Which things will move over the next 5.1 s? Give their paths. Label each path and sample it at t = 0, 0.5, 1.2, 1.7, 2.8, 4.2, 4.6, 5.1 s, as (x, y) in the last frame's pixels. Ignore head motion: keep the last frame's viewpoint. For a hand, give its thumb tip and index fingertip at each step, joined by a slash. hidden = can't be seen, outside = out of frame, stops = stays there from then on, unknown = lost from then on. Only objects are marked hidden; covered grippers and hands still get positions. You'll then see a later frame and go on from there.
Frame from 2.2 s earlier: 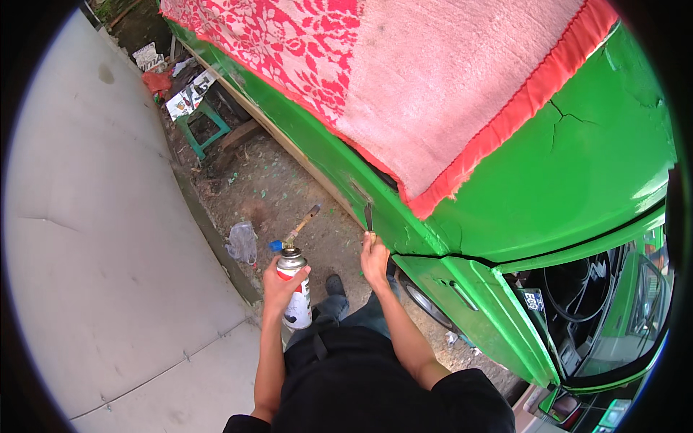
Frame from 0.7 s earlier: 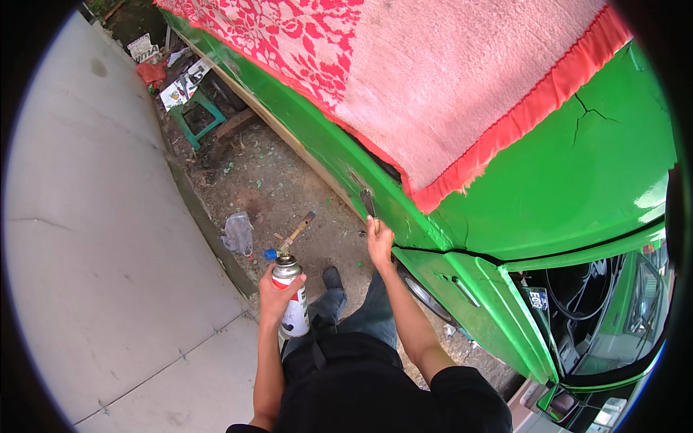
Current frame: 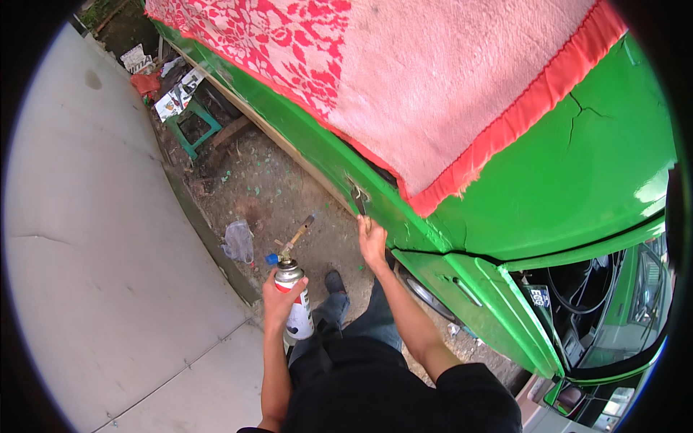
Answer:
white gas canister with blowtorch head: (293, 298) (292, 300) (295, 296) (292, 295) (293, 295) (268, 295) (288, 292) (306, 289)
metal scraper with wooden handle: (361, 206) (363, 204) (360, 202) (352, 197) (358, 218) (344, 191) (357, 214) (360, 219)
left hand: (305, 278)/(294, 273) (303, 282)/(292, 275) (306, 276)/(296, 271) (303, 274)/(293, 270) (307, 276)/(295, 268) (278, 275)/(268, 268) (301, 271)/(288, 263) (321, 265)/(308, 258)
right hand: (360, 214)/(364, 221) (361, 213)/(365, 220) (360, 212)/(365, 219) (352, 209)/(357, 215) (350, 228)/(354, 236) (345, 199)/(346, 207) (365, 222)/(361, 238) (376, 222)/(374, 236)

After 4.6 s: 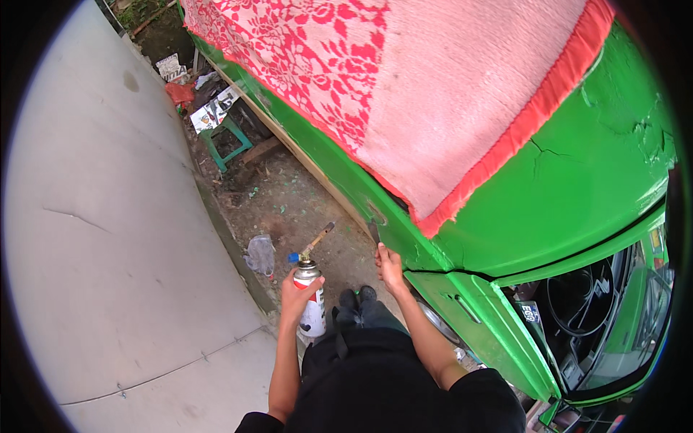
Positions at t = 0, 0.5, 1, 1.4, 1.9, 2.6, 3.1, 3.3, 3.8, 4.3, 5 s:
white gas canister with blowtorch head: (310, 298) (326, 296) (333, 286) (337, 286) (334, 283) (301, 287) (302, 286) (303, 286) (326, 290) (340, 286) (343, 287)
metal scraper with wooden handle: (376, 236) (377, 241) (391, 246) (391, 246) (386, 241) (364, 203) (359, 201) (364, 224) (388, 242) (390, 245) (392, 247)
left hand: (323, 279)/(313, 273) (341, 276)/(330, 270) (350, 272)/(341, 264) (355, 271)/(346, 264) (349, 266)/(339, 260) (310, 267)/(301, 262) (312, 266)/(302, 262) (313, 266)/(304, 262) (340, 274)/(331, 267) (356, 271)/(347, 264) (359, 273)/(350, 265)
right hand: (381, 244)/(378, 258) (391, 244)/(389, 257) (395, 255)/(391, 268) (394, 256)/(389, 268) (390, 251)/(387, 262) (362, 210)/(365, 217) (359, 210)/(361, 216) (374, 227)/(374, 238) (388, 252)/(386, 263) (394, 256)/(390, 267) (395, 256)/(392, 268)

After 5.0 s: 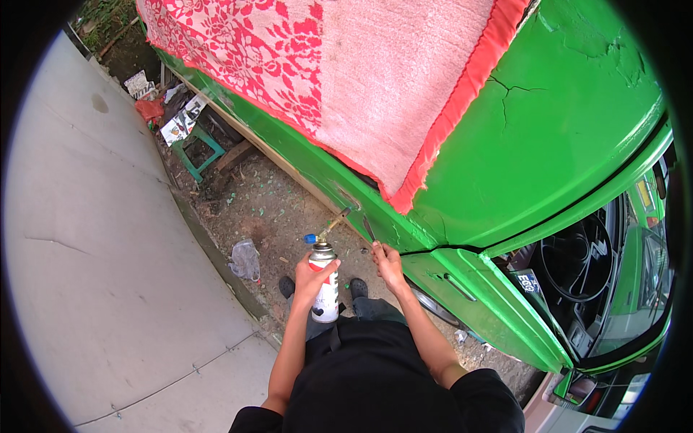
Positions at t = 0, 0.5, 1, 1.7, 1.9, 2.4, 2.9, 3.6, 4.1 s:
white gas canister with blowtorch head: (324, 280) (325, 279) (324, 276) (319, 273) (318, 272) (315, 269) (310, 267) (307, 262) hidden
left hand: (338, 263)/(328, 257) (339, 261)/(330, 255) (339, 258)/(330, 253) (334, 254)/(324, 249) (332, 253)/(323, 248) (329, 250)/(320, 245) (325, 248)/(316, 243) (321, 244)/(313, 239) unknown

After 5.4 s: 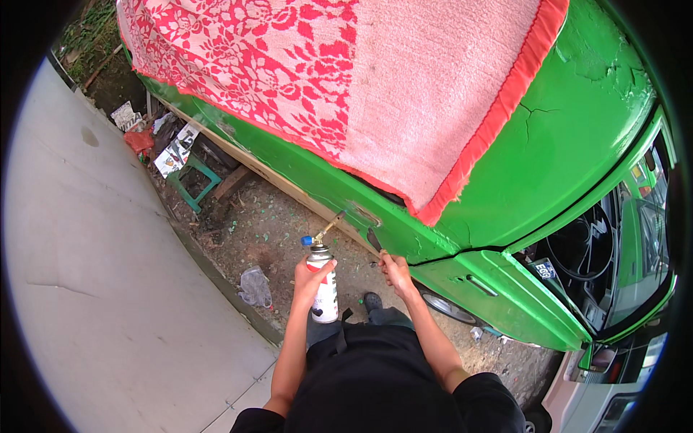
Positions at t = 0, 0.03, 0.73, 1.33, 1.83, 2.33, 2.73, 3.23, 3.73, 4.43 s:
white gas canister with blowtorch head: (322, 283) (322, 283) (329, 283) (337, 286) (344, 290) (350, 291) (355, 293) (358, 294) (356, 296) (334, 296)
metal scraper with wooden handle: (376, 244) (376, 244) (381, 243) (385, 245) (389, 247) (392, 247) (395, 248) (395, 249) (394, 250) (379, 246)
left hand: (335, 263)/(327, 259) (335, 262)/(327, 259) (342, 263)/(333, 258) (350, 265)/(340, 263) (357, 270)/(346, 266) (363, 271)/(352, 268) (367, 273)/(355, 269) (370, 275)/(358, 270) (368, 276)/(357, 272) (337, 272)/(327, 274)
right hand: (383, 251)/(383, 265) (383, 251)/(383, 265) (388, 251)/(387, 265) (392, 253)/(392, 267) (397, 254)/(398, 268) unknown

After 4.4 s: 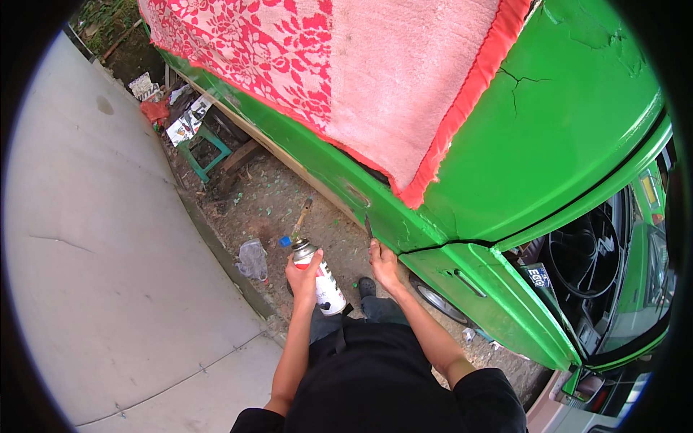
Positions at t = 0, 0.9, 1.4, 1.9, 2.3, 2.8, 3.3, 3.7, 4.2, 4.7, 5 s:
white gas canister with blowtorch head: (314, 276) (306, 274) (305, 283) (311, 283) (311, 280) (307, 287) (318, 291) (329, 294) (323, 294) (328, 296) (330, 294)
metal scraper with wooden handle: (369, 232) (368, 223) (358, 203) (373, 220) (368, 222) (376, 219) (372, 219) stops
left hand: (319, 252)/(310, 253) (313, 250)/(300, 251) (309, 258)/(299, 260) (320, 261)/(309, 259) (321, 258)/(310, 256) (316, 267)/(305, 266) (328, 268)/(316, 265) (338, 271)/(326, 269) (333, 270)/(321, 268) (340, 275)/(327, 271) (343, 274)/(330, 269)
right hand: (374, 242)/(372, 251) (363, 237)/(363, 248) (359, 216)/(363, 221) (368, 236)/(371, 242) (364, 233)/(364, 245) (375, 231)/(379, 238) (370, 229)/(373, 237) (369, 231)/(372, 239) (370, 232)/(375, 240) (371, 234)/(375, 245) (368, 235)/(369, 246)

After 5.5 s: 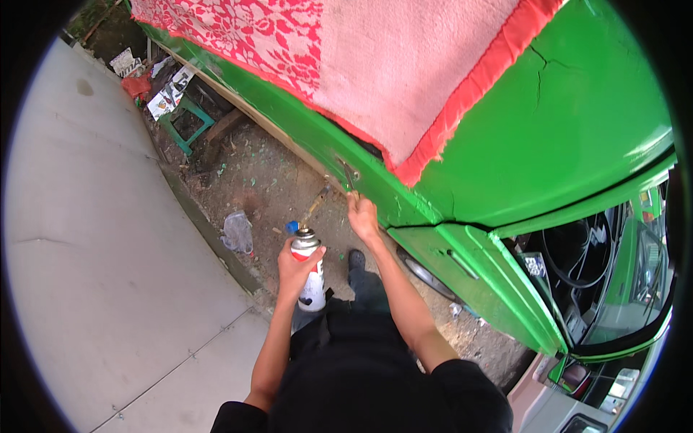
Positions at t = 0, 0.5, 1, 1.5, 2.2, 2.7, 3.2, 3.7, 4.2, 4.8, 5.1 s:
white gas canister with blowtorch head: (309, 268) (314, 273) (310, 274) (307, 278) (299, 275) (293, 273) (298, 275) stops
metal scraper with wooden handle: (350, 181) (363, 202) (360, 201) (364, 200) (360, 200) (358, 203) (352, 193) (358, 198) (351, 188) (346, 185) (344, 180)
right hand: (352, 198)/(355, 203) (359, 215)/(363, 224) (354, 213)/(356, 224) (362, 213)/(366, 221) (358, 213)/(362, 218) (351, 208)/(355, 223) (348, 208)/(352, 218) (351, 208)/(355, 217) (348, 206)/(350, 213) (344, 201)/(349, 207) (344, 197)/(349, 204)

